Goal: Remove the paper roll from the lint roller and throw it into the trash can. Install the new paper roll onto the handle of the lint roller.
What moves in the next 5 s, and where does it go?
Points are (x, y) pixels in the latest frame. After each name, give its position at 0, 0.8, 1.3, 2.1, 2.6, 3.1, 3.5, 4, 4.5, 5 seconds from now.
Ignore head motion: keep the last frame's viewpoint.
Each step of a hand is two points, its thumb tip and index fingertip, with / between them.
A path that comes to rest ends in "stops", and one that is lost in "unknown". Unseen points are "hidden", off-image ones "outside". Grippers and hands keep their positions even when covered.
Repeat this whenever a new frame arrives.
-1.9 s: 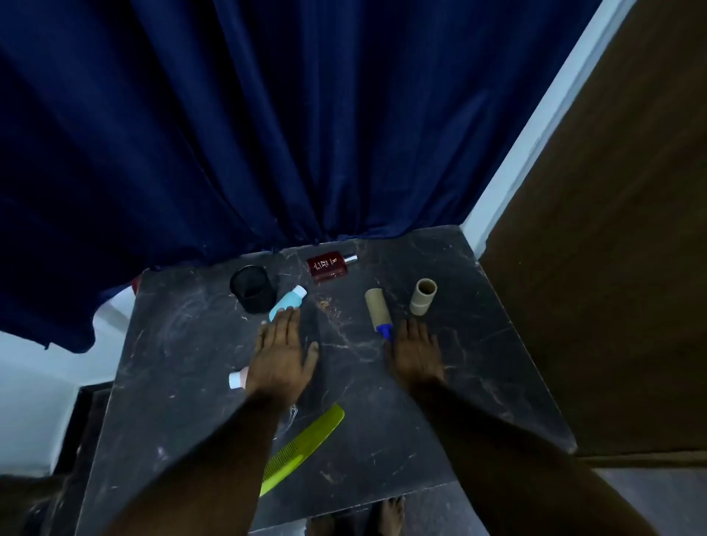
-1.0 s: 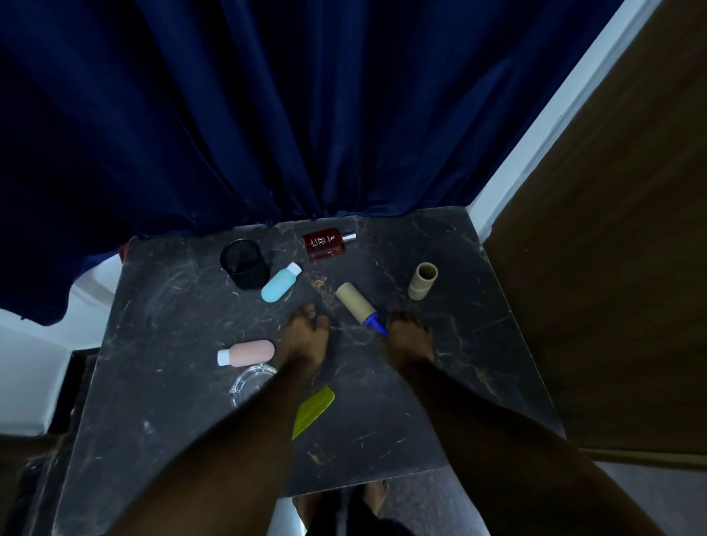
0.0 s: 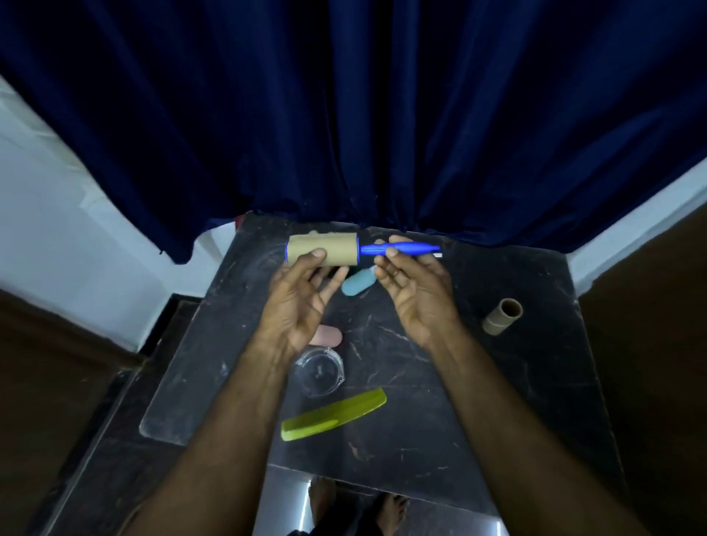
blue lint roller handle: (381, 250) (201, 264) (66, 331) (5, 446) outside outside outside (34, 379) (309, 275) (486, 290)
plain brown paper roll: (323, 249) (140, 292) (1, 376) outside outside outside hidden hidden hidden hidden
left hand: (325, 254)/(324, 243) (141, 300)/(131, 291) (4, 384)/outside outside outside outside outside outside (235, 238)/(254, 226) (438, 251)/(442, 246)
right hand: (389, 253)/(390, 239) (202, 272)/(211, 255) (65, 317)/(85, 337) (20, 432)/(23, 439) (5, 443)/(7, 450) (19, 472)/(23, 478) (8, 463)/(13, 470) (69, 359)/(57, 364) (327, 273)/(319, 272) (495, 295)/(487, 290)

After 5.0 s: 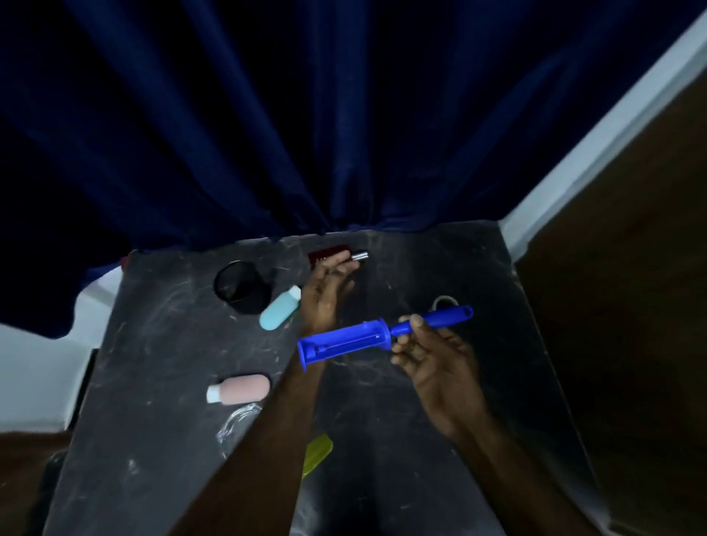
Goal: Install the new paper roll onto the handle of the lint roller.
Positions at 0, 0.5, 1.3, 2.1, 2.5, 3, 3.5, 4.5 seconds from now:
blue lint roller handle: (395, 329) (468, 343) (523, 300) (487, 283) (420, 276) (339, 287) (357, 299) (357, 396)
paper roll with white spiral stripe: (444, 303) (444, 303) (370, 280) (387, 288) (330, 297) (266, 324) (284, 325) (341, 347)
left hand: (345, 270)/(351, 260) (458, 323)/(443, 286) (352, 287)/(351, 275) (372, 311)/(349, 288) (308, 326)/(290, 310) (186, 382)/(193, 362) (223, 367)/(209, 311) (339, 343)/(336, 330)
right hand: (412, 324)/(402, 320) (484, 340)/(476, 340) (548, 300)/(534, 292) (493, 280)/(487, 278) (398, 277)/(389, 283) (318, 290)/(315, 297) (336, 303)/(332, 305) (351, 406)/(368, 417)

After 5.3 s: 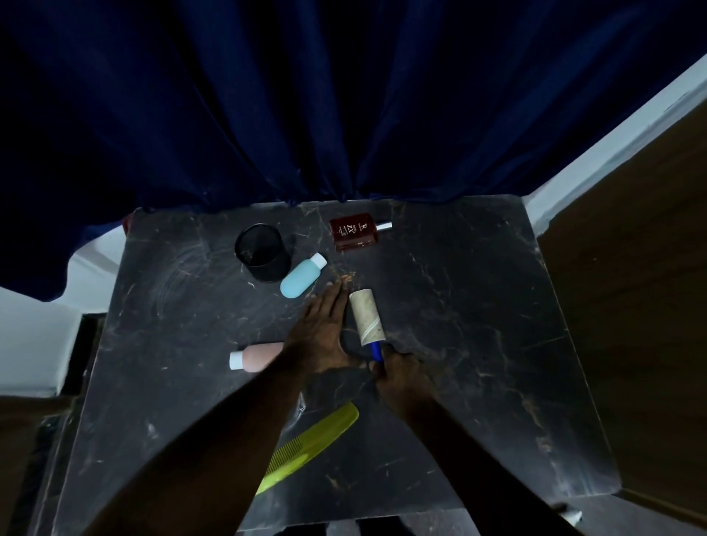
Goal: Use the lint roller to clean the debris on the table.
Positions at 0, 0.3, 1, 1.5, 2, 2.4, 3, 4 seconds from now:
blue lint roller handle: (376, 351) (394, 348) (484, 354) (524, 371) (520, 370) (470, 349) (389, 345) (418, 340)
paper roll with white spiral stripe: (367, 316) (390, 313) (490, 319) (538, 339) (534, 338) (476, 315) (382, 308) (415, 305)
right hand: (374, 358)/(386, 340) (391, 364)/(404, 351) (478, 358)/(485, 357) (521, 375)/(525, 380) (515, 375)/(521, 378) (468, 355)/(477, 356) (389, 340)/(394, 347) (415, 345)/(424, 342)

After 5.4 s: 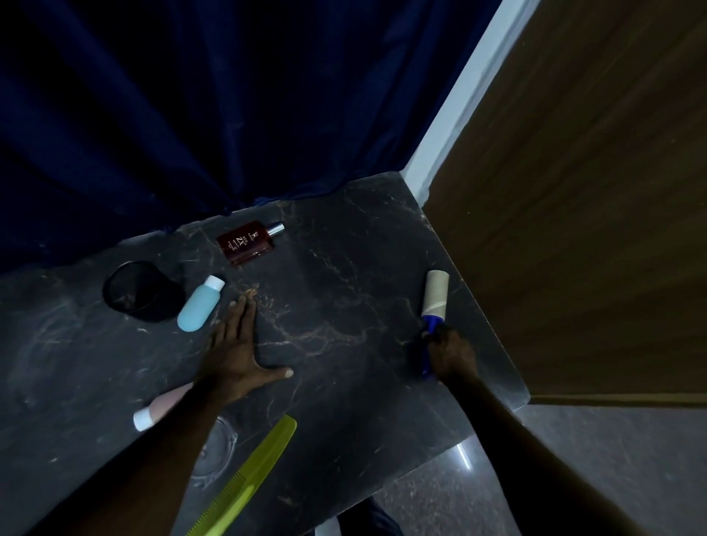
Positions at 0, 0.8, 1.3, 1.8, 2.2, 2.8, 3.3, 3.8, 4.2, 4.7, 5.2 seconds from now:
blue lint roller handle: (431, 327) (322, 333) (293, 348) (325, 332) (365, 321) (432, 328) (452, 334) (415, 323) (358, 324) (302, 352) (331, 334)
paper roll with white spiral stripe: (435, 294) (307, 300) (275, 317) (313, 299) (359, 289) (438, 296) (460, 304) (417, 291) (348, 291) (281, 321) (318, 302)
right hand: (426, 331)/(432, 336) (321, 337)/(329, 331) (297, 366)/(307, 369) (324, 339)/(332, 334) (362, 330)/(372, 325) (427, 334)/(434, 338) (445, 342)/(451, 351) (410, 329)/(421, 332) (358, 334)/(364, 336) (306, 381)/(319, 372) (330, 341)/(340, 338)

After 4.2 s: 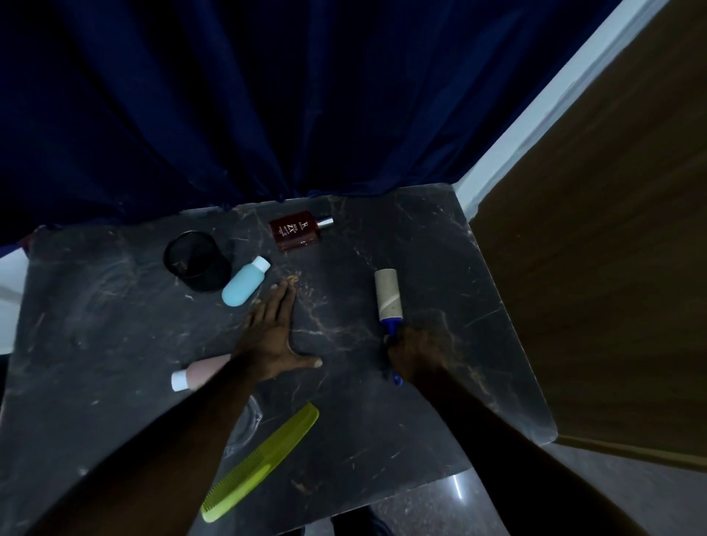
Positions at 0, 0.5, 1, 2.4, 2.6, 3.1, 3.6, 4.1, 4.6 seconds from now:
blue lint roller handle: (392, 328) (336, 345) (366, 333) (463, 348) (448, 340) (385, 338) (376, 340) stops
paper roll with white spiral stripe: (388, 294) (321, 311) (359, 300) (475, 315) (452, 307) (380, 302) (370, 305) stops
right hand: (391, 338)/(396, 341) (335, 374)/(348, 367) (363, 340)/(372, 338) (456, 351)/(462, 359) (441, 348)/(450, 350) (378, 347)/(390, 346) (358, 348)/(381, 346) (352, 344)/(377, 345) (348, 349)/(375, 346)

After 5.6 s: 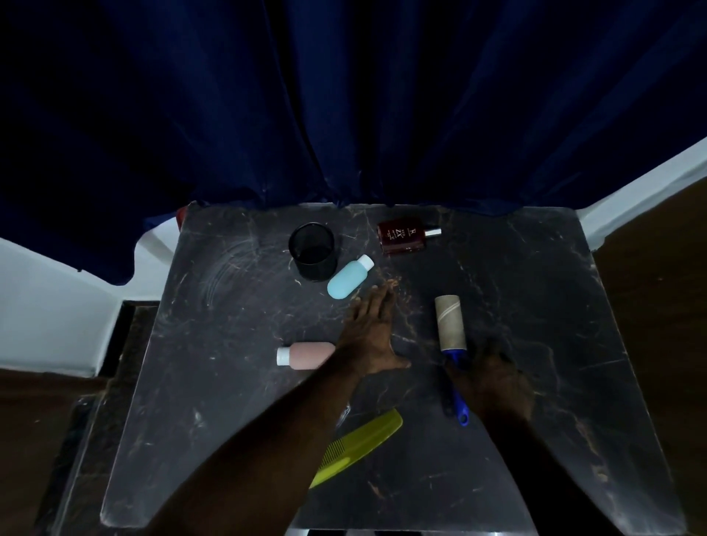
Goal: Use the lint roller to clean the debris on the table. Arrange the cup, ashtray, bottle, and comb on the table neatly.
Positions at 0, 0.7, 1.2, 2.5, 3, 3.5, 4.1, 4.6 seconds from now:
black mesh cup: (314, 251) (314, 251) (282, 238) (201, 279) stops
clear glass ashtray: (344, 414) (344, 414) (344, 414) (344, 414) (344, 414) (326, 402) (263, 378) (224, 344)
left hand: (411, 362)/(390, 284) (314, 282)/(271, 245) (294, 261)/(262, 225) (218, 298)/(177, 271) (271, 404)/(268, 385) (300, 408)/(289, 400) (225, 388)/(216, 384) (195, 356)/(188, 352)
right hand: (443, 357)/(483, 348) (356, 296)/(353, 289) (308, 237)/(303, 221) (225, 269)/(225, 259) (301, 340)/(295, 339) (328, 387)/(329, 366) (260, 362)/(262, 351) (227, 328)/(230, 323)

